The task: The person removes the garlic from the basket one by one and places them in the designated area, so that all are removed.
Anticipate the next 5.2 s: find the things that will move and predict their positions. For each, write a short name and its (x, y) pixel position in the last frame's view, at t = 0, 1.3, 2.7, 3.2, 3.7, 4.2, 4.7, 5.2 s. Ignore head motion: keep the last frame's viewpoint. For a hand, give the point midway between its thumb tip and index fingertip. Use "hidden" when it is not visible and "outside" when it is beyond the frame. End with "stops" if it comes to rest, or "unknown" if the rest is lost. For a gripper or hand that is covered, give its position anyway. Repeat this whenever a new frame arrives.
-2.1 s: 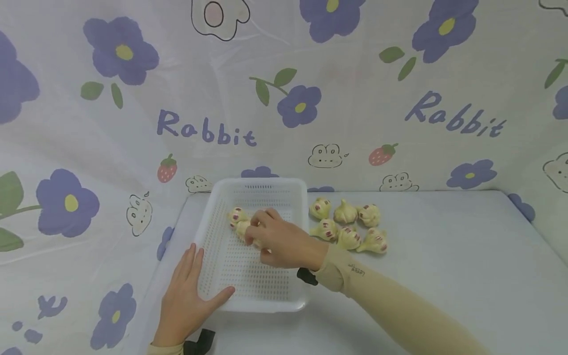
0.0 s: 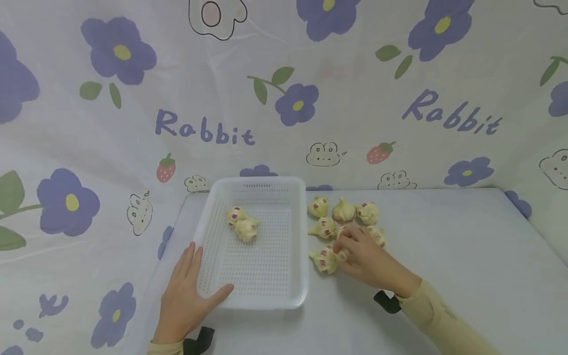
right hand: (340, 250) (340, 257) (339, 247) (342, 240) (342, 240) (333, 233) (313, 225) (293, 224)

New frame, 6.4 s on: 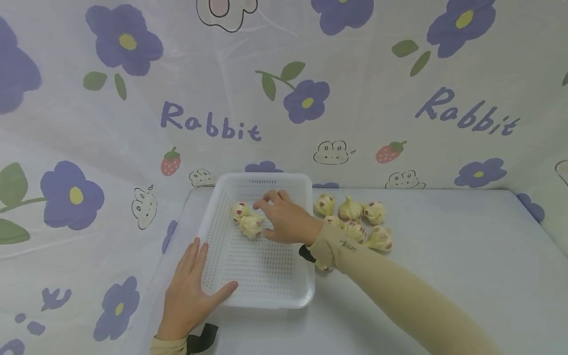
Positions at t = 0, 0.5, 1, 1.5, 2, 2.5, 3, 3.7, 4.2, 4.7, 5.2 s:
right hand: (268, 215) (258, 215) (253, 218) (251, 223) (252, 224) (251, 225) (253, 230) (255, 230) (254, 228) (253, 223) (256, 221)

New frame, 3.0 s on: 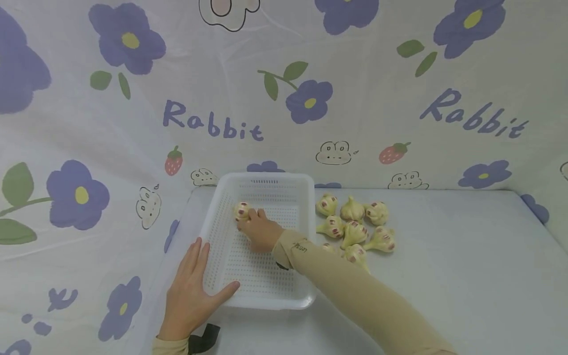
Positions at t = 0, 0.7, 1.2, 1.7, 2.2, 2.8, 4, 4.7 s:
garlic bulb with purple marks: (246, 227) (246, 227) (245, 226) (245, 222) (249, 217) (261, 218) (308, 225) (329, 230)
right hand: (255, 230) (257, 230) (255, 228) (254, 223) (258, 221) (267, 224) (307, 227) (326, 233)

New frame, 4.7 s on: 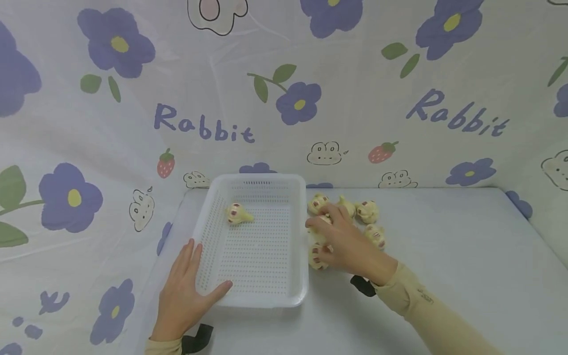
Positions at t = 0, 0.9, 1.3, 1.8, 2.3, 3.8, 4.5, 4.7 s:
garlic bulb with purple marks: (319, 229) (357, 239) (368, 248) (374, 253) (373, 258) stops
right hand: (317, 232) (347, 238) (359, 240) (366, 246) (364, 251) (362, 253) (360, 241) (359, 238)

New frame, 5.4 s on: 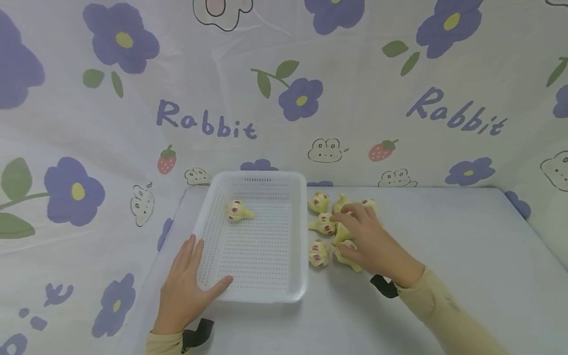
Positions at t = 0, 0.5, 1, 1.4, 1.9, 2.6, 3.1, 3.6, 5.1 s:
right hand: (336, 227) (313, 221) (289, 212) (275, 209) (263, 210) (252, 207) (245, 207) (243, 210) (242, 218)

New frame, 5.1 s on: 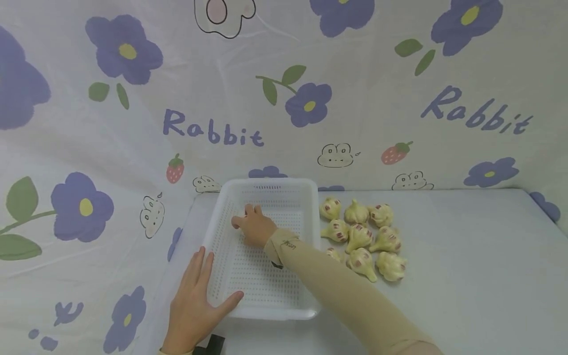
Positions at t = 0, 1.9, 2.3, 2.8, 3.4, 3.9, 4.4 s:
garlic bulb with purple marks: (242, 226) (250, 222) (252, 223) (266, 233) (283, 241) (301, 247) (322, 250)
right hand: (251, 225) (259, 224) (261, 228) (272, 234) (287, 241) (304, 246) (322, 249)

